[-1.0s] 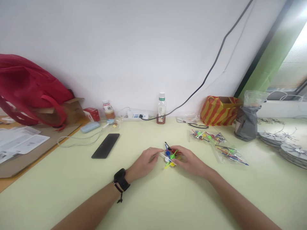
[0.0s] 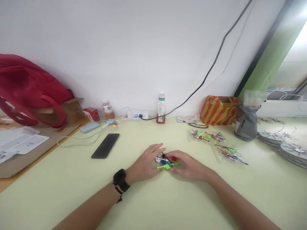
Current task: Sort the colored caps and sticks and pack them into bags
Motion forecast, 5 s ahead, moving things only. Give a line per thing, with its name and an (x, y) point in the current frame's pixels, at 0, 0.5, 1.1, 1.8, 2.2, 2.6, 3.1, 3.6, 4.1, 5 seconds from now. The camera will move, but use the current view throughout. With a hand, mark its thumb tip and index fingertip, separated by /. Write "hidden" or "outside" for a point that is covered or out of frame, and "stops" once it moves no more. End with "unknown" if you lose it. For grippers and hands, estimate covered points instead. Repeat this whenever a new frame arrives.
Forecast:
clear plastic zip bag: (187, 119) (187, 119) (187, 119) (187, 119) (187, 119) (185, 119) (197, 114) (169, 124) (163, 128) (163, 123)
red plastic cap with stick: (174, 158) (170, 154) (169, 153) (167, 151) stops
blue plastic cap with stick: (164, 162) (161, 157) (160, 157) (156, 155) stops
white plastic cap with stick: (158, 160) (155, 159) (153, 161) (151, 158) stops
green plastic cap with stick: (167, 167) (166, 160) (165, 159) (163, 156) stops
yellow plastic cap with stick: (172, 167) (173, 162) (170, 159) stops
left hand: (164, 169)/(168, 151) (163, 161)/(168, 152) (162, 160)/(166, 153) (160, 158)/(164, 149) (161, 161)/(163, 149) (158, 156)/(160, 146) (156, 136)/(154, 123) (165, 126)/(165, 126) (158, 128)/(157, 128) (156, 122)/(153, 126)
right hand: (172, 171)/(166, 157) (171, 163)/(166, 156) (172, 162)/(169, 156) (172, 155)/(167, 152) (181, 129)/(179, 127) (179, 118)/(179, 116) (201, 106)/(200, 105) (182, 108)/(175, 111) (173, 115)/(173, 108) (169, 111)/(170, 109)

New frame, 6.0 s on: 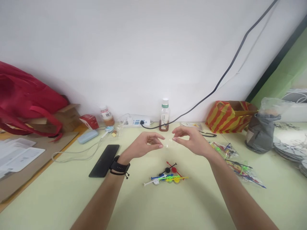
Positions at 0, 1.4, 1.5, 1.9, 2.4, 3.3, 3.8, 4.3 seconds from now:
clear plastic zip bag: (167, 141) (167, 139) (167, 140) (165, 148) (164, 140) (164, 134) (168, 141) (159, 137)
left hand: (164, 147)/(165, 141) (160, 140)/(167, 137) (160, 141)/(168, 137) (162, 147)/(172, 141) (156, 131)/(164, 127) (158, 130)/(156, 118) (171, 156)/(178, 133) (159, 146)/(156, 125)
right hand: (173, 138)/(173, 136) (173, 138)/(172, 139) (172, 142)/(170, 141) (175, 160)/(162, 149) (177, 158)/(164, 136) (180, 135)/(169, 127) (175, 127)/(158, 143) (171, 145)/(172, 147)

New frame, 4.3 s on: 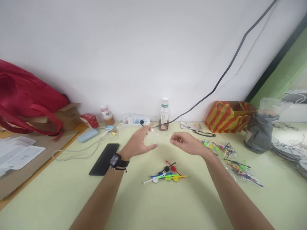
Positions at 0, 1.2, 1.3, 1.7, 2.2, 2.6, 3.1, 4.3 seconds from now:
clear plastic zip bag: (158, 136) (163, 144) (163, 144) (156, 145) (155, 146) (161, 147) (164, 150) (161, 140)
red plastic cap with stick: (173, 169) (172, 136) (170, 139) (154, 149) (152, 151) (158, 150) (166, 153) (158, 142)
black plastic cap with stick: (167, 169) (167, 169) (167, 169) (167, 169) (181, 134) (178, 141) (171, 145) (154, 142)
left hand: (158, 145)/(156, 124) (162, 151)/(168, 141) (163, 152)/(170, 141) (158, 146)/(163, 139) (158, 148)/(164, 140) (162, 153)/(169, 142) (169, 156)/(175, 146) (163, 143)/(160, 136)
right hand: (171, 144)/(171, 146) (179, 133)/(178, 134) (177, 134)/(175, 135) (179, 167)/(178, 166) (189, 136)/(187, 139) (186, 137)/(184, 140) (177, 138)/(175, 140) (158, 180)/(159, 179)

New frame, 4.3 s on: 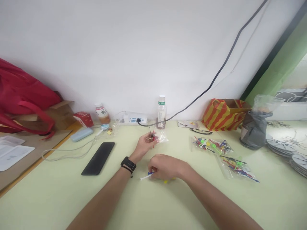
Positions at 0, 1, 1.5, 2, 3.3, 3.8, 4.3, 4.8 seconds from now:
clear plastic zip bag: (157, 138) (161, 141) (162, 141) (164, 139) (164, 145) (164, 147) stops
red plastic cap with stick: (154, 139) (161, 142) hidden hidden hidden hidden hidden hidden
black plastic cap with stick: (151, 139) (159, 142) (161, 142) hidden hidden hidden hidden hidden
blue plastic cap with stick: (153, 172) (171, 123) (171, 134) (166, 138) (167, 146) (168, 151) stops
white plastic cap with stick: (150, 176) (175, 122) (173, 132) (166, 135) (161, 145) (160, 147) stops
green plastic cap with stick: (166, 176) (166, 176) (166, 176) (166, 176) (171, 132) (168, 132) (164, 147) (165, 147)
yellow plastic cap with stick: (169, 180) (169, 180) (169, 180) (169, 180) (176, 135) (173, 134) (168, 137) (169, 149)
left hand: (160, 141)/(157, 134) (167, 148)/(164, 139) (168, 148)/(165, 139) (163, 142)/(162, 138) (171, 150)/(169, 141) (171, 150)/(169, 145) (172, 153)/(169, 144) (172, 153)/(170, 144)
right hand: (154, 178)/(155, 177) (174, 122)/(178, 121) (174, 130)/(175, 130) (176, 125)/(178, 128) (178, 132)/(178, 132) (174, 131)/(173, 133) (172, 133)/(169, 135) (171, 134)/(168, 137)

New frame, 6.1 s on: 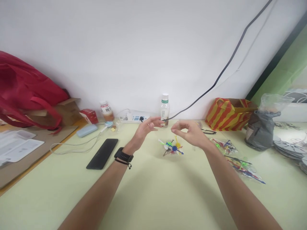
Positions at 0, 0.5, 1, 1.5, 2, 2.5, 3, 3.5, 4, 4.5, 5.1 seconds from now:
clear plastic zip bag: (170, 144) (166, 143) (163, 145) (161, 144) (162, 139) stops
red plastic cap with stick: (171, 151) (166, 150) (162, 153) (161, 151) (162, 146) (162, 145) (164, 144) (164, 146) (164, 147) (163, 144) (163, 145)
black plastic cap with stick: (169, 150) (162, 147) (159, 150) (158, 149) (158, 144) stops
blue plastic cap with stick: (174, 148) (169, 147) (166, 150) (165, 149) (165, 144) (165, 143) stops
white plastic cap with stick: (166, 147) (161, 143) (159, 147) (158, 146) (159, 141) (160, 140) (161, 140) (160, 140) (160, 140) (160, 138) (159, 137)
green plastic cap with stick: (170, 144) (164, 142) (163, 145) (161, 144) (161, 140) (162, 139) (163, 137) (163, 139) (162, 138) stops
yellow plastic cap with stick: (178, 145) (173, 145) (170, 148) (169, 147) (169, 141) (169, 140) (171, 139) (171, 140) (170, 141) (170, 139) (170, 138)
left hand: (155, 124)/(162, 118) (164, 134)/(163, 133) (159, 133)/(158, 132) (156, 132)/(156, 130) (158, 129)/(157, 126) (155, 128)/(157, 128) (159, 130)/(157, 128) (158, 132)/(158, 128) (158, 130)/(157, 128) stops
right hand: (172, 130)/(172, 133) (172, 128)/(172, 129) (171, 133)/(171, 130) (172, 132)/(170, 130) (170, 130)/(169, 126) (174, 128)/(172, 127) stops

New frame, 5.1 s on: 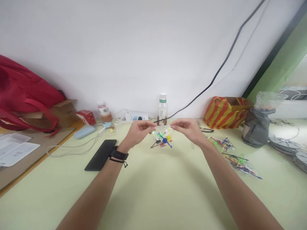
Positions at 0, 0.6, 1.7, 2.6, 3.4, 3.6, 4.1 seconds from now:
clear plastic zip bag: (162, 138) (164, 135) (162, 149) (161, 141) (164, 149) (163, 146) (161, 148)
red plastic cap with stick: (162, 144) (163, 138) (160, 157) (160, 148) (164, 154) (162, 152) (160, 155)
black plastic cap with stick: (158, 142) (161, 137) (156, 154) (157, 146) (161, 152) (158, 150) (156, 153)
blue plastic cap with stick: (165, 141) (167, 137) (164, 153) (164, 144) (166, 151) (163, 149) (163, 152)
white plastic cap with stick: (158, 137) hidden (156, 148) (157, 142) (160, 149) (158, 146) (155, 149)
green plastic cap with stick: (160, 136) (164, 134) (160, 146) (160, 139) (162, 146) (160, 144) (159, 146)
yellow plastic cap with stick: (168, 137) (171, 135) (169, 151) (169, 142) (171, 148) (168, 147) (168, 149)
left hand: (157, 129)/(157, 128) (161, 130)/(162, 126) (163, 135)/(158, 139) (160, 130)/(157, 133) (159, 138)/(158, 135) (163, 138)/(163, 139) (159, 137)/(143, 139)
right hand: (172, 127)/(171, 127) (170, 130)/(167, 126) (170, 138)/(172, 141) (167, 131)/(167, 132) (168, 137)/(167, 140) (166, 137)/(164, 140) (167, 138)/(167, 141)

